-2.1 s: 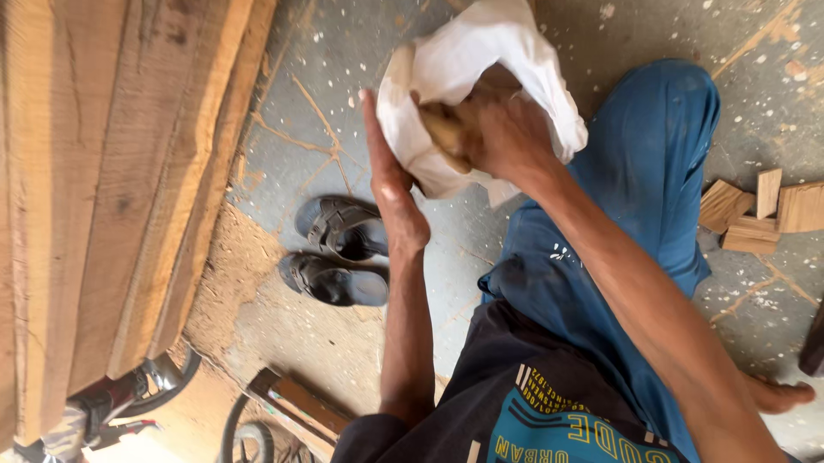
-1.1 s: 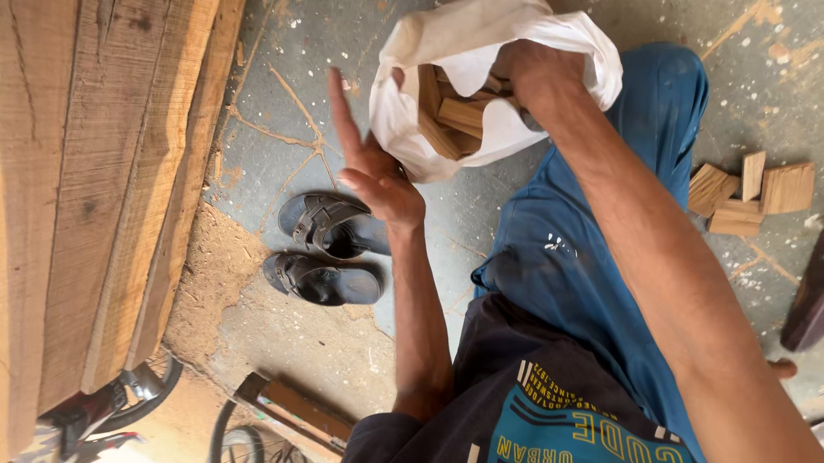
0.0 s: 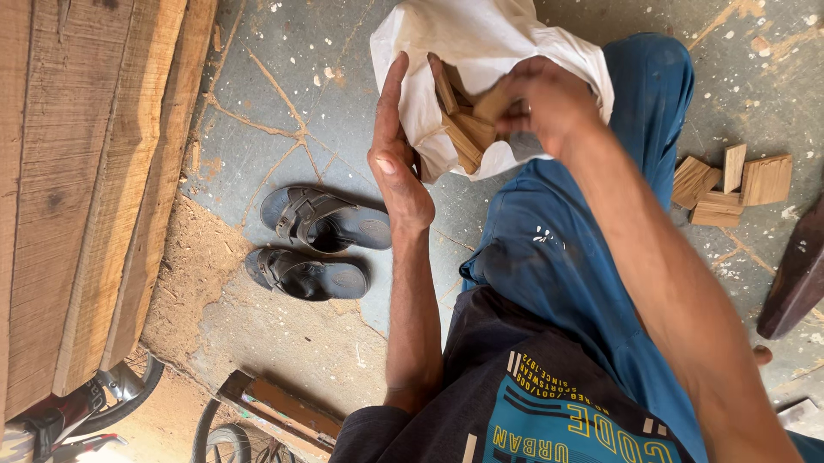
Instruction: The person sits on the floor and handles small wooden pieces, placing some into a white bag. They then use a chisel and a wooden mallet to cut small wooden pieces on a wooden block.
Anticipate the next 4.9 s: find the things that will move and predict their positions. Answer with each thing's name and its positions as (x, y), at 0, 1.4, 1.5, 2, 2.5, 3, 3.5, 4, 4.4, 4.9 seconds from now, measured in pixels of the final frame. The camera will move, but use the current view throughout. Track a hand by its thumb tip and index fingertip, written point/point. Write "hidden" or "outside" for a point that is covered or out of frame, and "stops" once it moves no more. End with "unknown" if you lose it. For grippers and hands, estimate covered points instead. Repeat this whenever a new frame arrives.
white plastic bag of wood pieces: (483, 84) (475, 87) (481, 79) (492, 50) (498, 61) (498, 74) stops
pair of thin wooden sticks: hidden hidden hidden hidden hidden (563, 183) (643, 241) (679, 232) (664, 228) (660, 221)
thin wooden stick: hidden hidden hidden hidden hidden (586, 176) (675, 240) (678, 240) (699, 247) (715, 253)
left hand: (383, 162)/(397, 69) (368, 159)/(360, 51) (354, 158)/(352, 45) (356, 139)/(352, 33) (376, 142)/(373, 35) (418, 141)/(403, 125) (655, 236)/(666, 207) (684, 221)/(697, 209) (673, 221)/(686, 206) (676, 201)/(684, 195)
right hand: (508, 85)/(503, 79) (490, 72)/(488, 70) (502, 54)/(504, 54) (504, 30)/(512, 33) (491, 49)/(509, 53) (577, 197)/(550, 198) (665, 263)/(634, 244) (664, 257)/(652, 245) (702, 262)/(659, 246) (724, 270)/(687, 242)

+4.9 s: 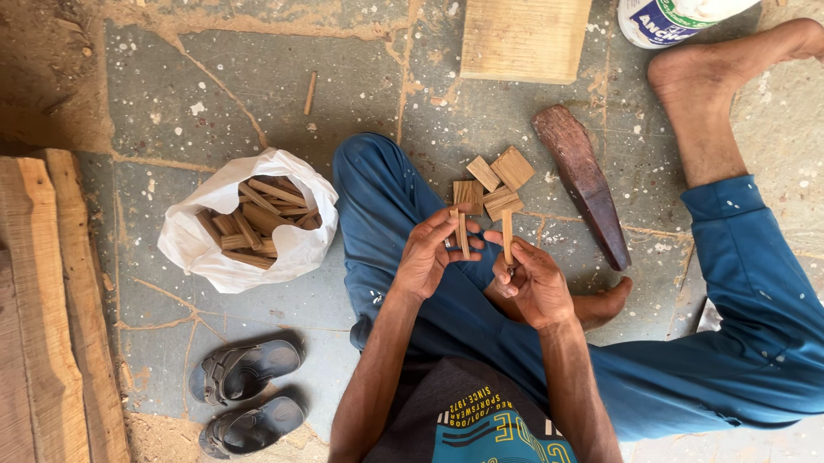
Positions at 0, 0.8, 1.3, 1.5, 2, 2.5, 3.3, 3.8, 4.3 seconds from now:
white plastic bag of wood pieces: (249, 220) (249, 220) (249, 220) (249, 220) (249, 220) (257, 223) (258, 227) stops
pair of thin wooden sticks: (462, 234) (465, 220) (467, 210) (394, 212) hidden hidden hidden hidden hidden
thin wooden stick: (507, 235) (378, 70) (509, 187) stops
left hand: (452, 217)/(471, 207) (368, 205)/(383, 194) (444, 194)/(459, 176) (399, 225)/(384, 198) (312, 245)/(277, 220) (345, 248)/(332, 203) (304, 228)/(285, 223) (312, 236)/(295, 240) (277, 274)/(319, 268)
right hand: (518, 244)/(491, 237) (385, 90)/(382, 97) (589, 233)/(600, 210) (617, 259)/(622, 249) (470, 191)/(475, 174) (366, 186)/(367, 188) (362, 213)/(366, 208) (359, 214)/(363, 210) (343, 253)/(343, 257)

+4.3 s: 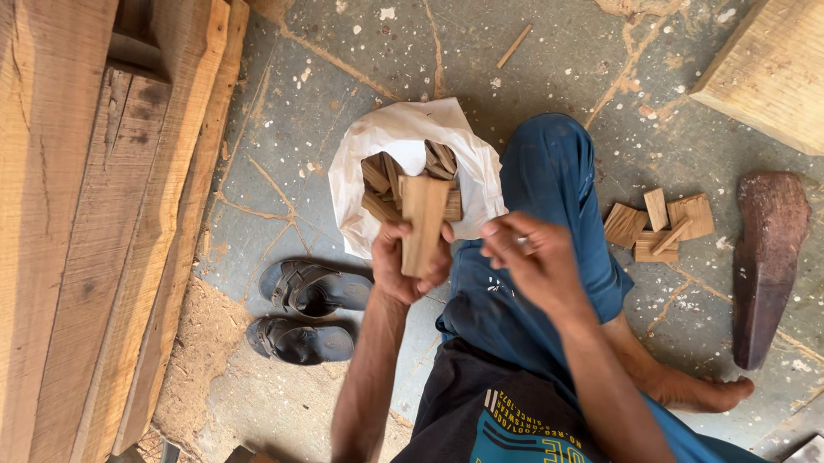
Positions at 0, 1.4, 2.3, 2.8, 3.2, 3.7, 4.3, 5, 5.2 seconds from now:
white plastic bag of wood pieces: (415, 174) (415, 174) (417, 176) (397, 180) (417, 179) (409, 184) (393, 181) (405, 190) (412, 188)
long flat wooden blocks: (422, 225) (422, 301) stops
small dark wooden piece: hidden hidden hidden (431, 193) (471, 233) hidden hidden hidden hidden
small rectangular wooden block: hidden hidden hidden hidden hidden hidden hidden (447, 216) (484, 218)
left hand: (408, 222)/(450, 234) (395, 235)/(345, 215) (391, 233)/(339, 195) (351, 239)/(276, 182) (352, 256)/(300, 180) (319, 288)/(294, 196) (314, 275)/(303, 196) (334, 267)/(328, 190) (343, 256)/(339, 185)
right hand: (486, 232)/(479, 235) (414, 184)/(422, 153) (417, 178)/(426, 148) (417, 204)/(416, 186) (485, 199)/(450, 205) (416, 166)/(408, 158) (415, 194)/(420, 187) (450, 222)/(419, 203) (497, 238)/(461, 208)

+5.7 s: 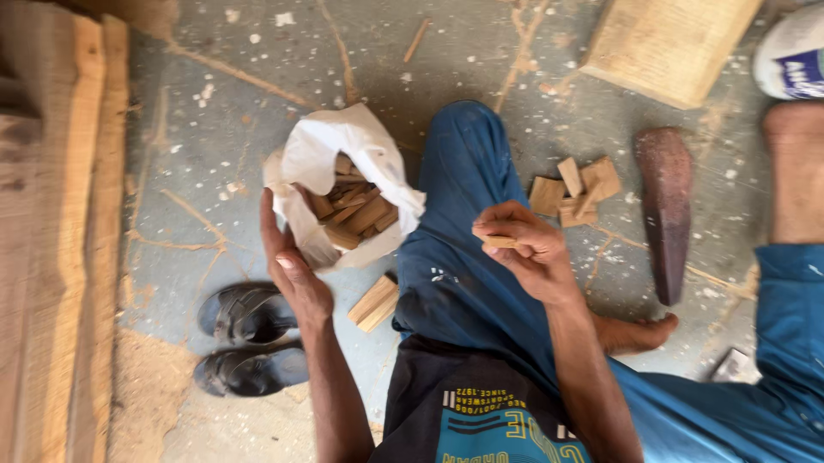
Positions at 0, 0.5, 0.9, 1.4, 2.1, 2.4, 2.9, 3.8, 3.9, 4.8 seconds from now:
white plastic bag of wood pieces: (344, 185) (334, 191) (336, 192) (326, 190) (334, 195) (337, 197) (345, 198) (344, 199) (339, 198) (320, 197)
left hand: (286, 260)/(263, 196) (238, 323)/(216, 239) (243, 329)/(210, 256) (214, 314)/(174, 237) (240, 325)/(222, 235) (226, 326)/(212, 240) (239, 307)/(237, 221) (255, 297)/(199, 225) (250, 301)/(201, 229) (227, 321)/(201, 232)
right hand: (487, 249)/(482, 233) (329, 230)/(339, 203) (360, 193)/(356, 175) (309, 223)/(312, 213) (302, 209)/(325, 215) (330, 221)/(347, 220) (389, 189)/(371, 206) (354, 197)/(361, 191) (338, 170)/(336, 150) (305, 208)/(305, 190)

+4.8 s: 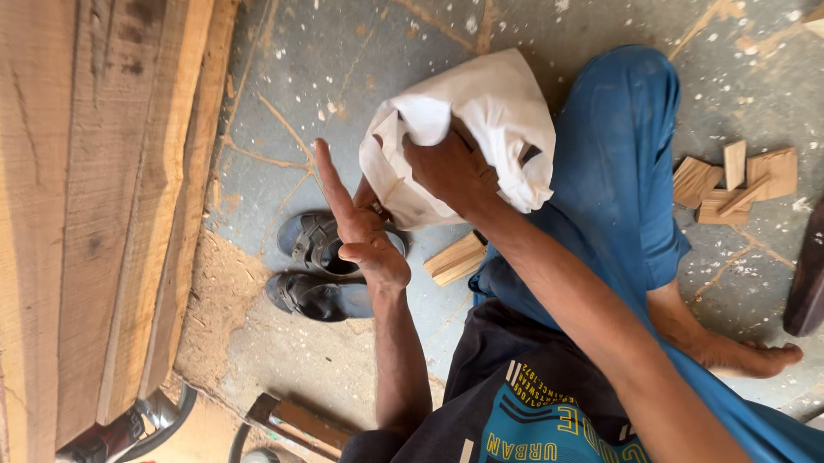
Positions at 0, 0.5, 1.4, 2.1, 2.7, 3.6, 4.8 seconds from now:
bunch of thin wooden sticks: hidden hidden hidden (502, 198) (707, 262) (721, 244) (720, 55)
thin wooden stick: hidden hidden hidden hidden (693, 276) hidden (718, 130)
left hand: (341, 258)/(312, 153) (346, 254)/(335, 160) (322, 229)/(334, 151) (367, 187)/(324, 164) (664, 224)/(682, 239) (707, 205)/(721, 220) (638, 30)/outside
right hand: (405, 143)/(407, 123) (397, 130)/(410, 126) (382, 148)/(392, 142) (505, 179)/(483, 181) (729, 257)/(686, 237) (780, 281)/(815, 263) (712, 296)/(724, 283)

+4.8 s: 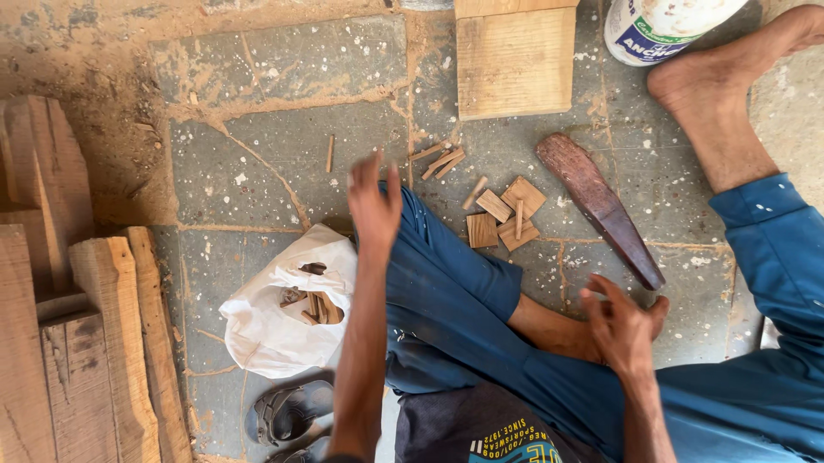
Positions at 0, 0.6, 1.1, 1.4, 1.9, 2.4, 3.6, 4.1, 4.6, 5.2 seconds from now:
white plastic bag of wood pieces: (291, 302) (291, 302) (324, 292) (310, 292) (310, 293) (315, 293) (325, 294) (323, 298) stops
thin wooden stick: hidden hidden hidden hidden hidden hidden hidden (339, 300) (368, 290) (470, 143)
left hand: (391, 168)/(380, 152) (404, 350)/(371, 334) (306, 354)/(307, 342) (286, 356)/(287, 340) (292, 363)/(291, 347) (300, 367)/(295, 351) (302, 366)/(295, 349) (305, 357)/(298, 342) (312, 358)/(308, 344) (319, 371)/(321, 354)
right hand: (586, 293)/(595, 276) (540, 261)/(543, 249) (327, 297)/(326, 294) (320, 293)/(317, 287) (342, 301)/(344, 295) (365, 308)/(357, 306) (318, 298)/(325, 293) (338, 308)/(343, 301) (360, 276)/(360, 278) (459, 122)/(461, 120)

